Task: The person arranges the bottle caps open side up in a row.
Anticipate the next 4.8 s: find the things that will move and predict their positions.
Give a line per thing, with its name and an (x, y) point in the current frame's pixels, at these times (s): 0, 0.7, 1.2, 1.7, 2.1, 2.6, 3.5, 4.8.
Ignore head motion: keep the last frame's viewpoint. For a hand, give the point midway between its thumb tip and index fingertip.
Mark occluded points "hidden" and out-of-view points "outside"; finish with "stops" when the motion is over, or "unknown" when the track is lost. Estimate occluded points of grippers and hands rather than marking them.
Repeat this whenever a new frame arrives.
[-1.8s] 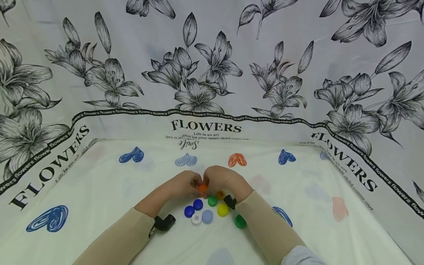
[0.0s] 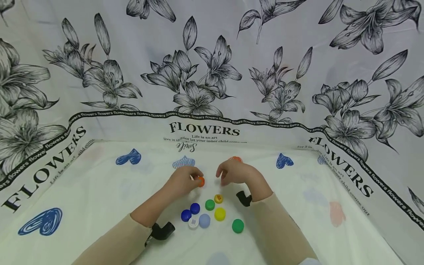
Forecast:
small golden yellow bottle cap: (219, 199) (219, 199) (214, 188) (212, 182) stops
green bottle cap: (210, 205) (210, 205) (210, 205) (210, 205) (210, 205) (210, 202) (222, 187) (220, 182)
left hand: (198, 181) (213, 202) (207, 189) (203, 185) (197, 184) (207, 208) (215, 192) (213, 218)
right hand: (214, 183) (217, 202) (210, 188) (211, 181) (213, 186) (207, 206) (219, 189) (220, 217)

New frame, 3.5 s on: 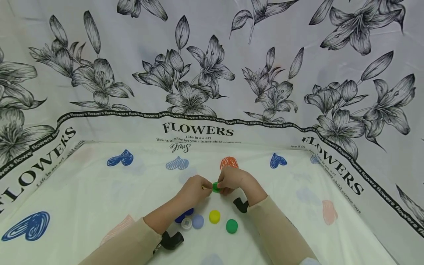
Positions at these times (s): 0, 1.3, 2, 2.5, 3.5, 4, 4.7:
bright yellow bottle cap: (215, 216) (212, 216) (220, 201) (225, 193) (224, 182) stops
green bottle cap: (232, 226) (232, 226) (232, 226) (232, 226) (232, 226) (227, 216) (201, 198)
left hand: (208, 193) (206, 219) (214, 203) (216, 193) (230, 210) (224, 220) (195, 204)
right hand: (213, 189) (213, 217) (217, 203) (221, 187) (225, 176) (225, 190) (197, 206)

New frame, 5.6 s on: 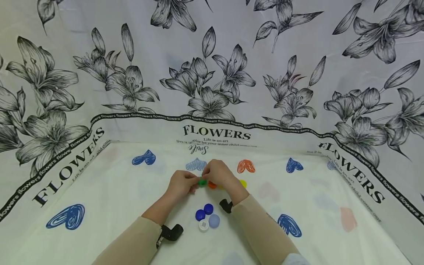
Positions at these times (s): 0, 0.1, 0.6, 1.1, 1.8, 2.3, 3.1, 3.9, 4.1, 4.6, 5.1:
dark blue bottle cap: (208, 209) (208, 209) (208, 209) (207, 208) (200, 195) stops
dark blue bottle cap: (200, 215) (200, 215) (200, 215) (200, 215) (200, 215) (200, 215) (200, 215) (212, 202) (212, 198) (213, 193) (214, 193)
left hand: (194, 181) (194, 182) (192, 186) (201, 210) (193, 196) (192, 197) (188, 222) (203, 206) (203, 201) (206, 204) (198, 224)
right hand: (198, 179) (197, 179) (201, 178) (207, 211) (198, 198) (199, 195) (201, 217) (211, 206) (211, 201) (212, 195) (214, 202)

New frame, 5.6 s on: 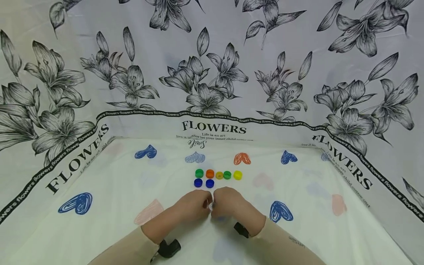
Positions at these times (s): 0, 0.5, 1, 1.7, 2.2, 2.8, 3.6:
white bottle cap: (211, 207) (220, 197) (225, 193) (224, 184) stops
pale blue bottle cap: (211, 210) (211, 210) (211, 210) (211, 210) (244, 202) (236, 203) (237, 196)
left hand: (205, 210) (215, 198) (217, 194) (220, 197) (224, 206) (223, 209) (226, 197)
right hand: (210, 213) (216, 201) (219, 188) (222, 183) (241, 206) (230, 203) (231, 198)

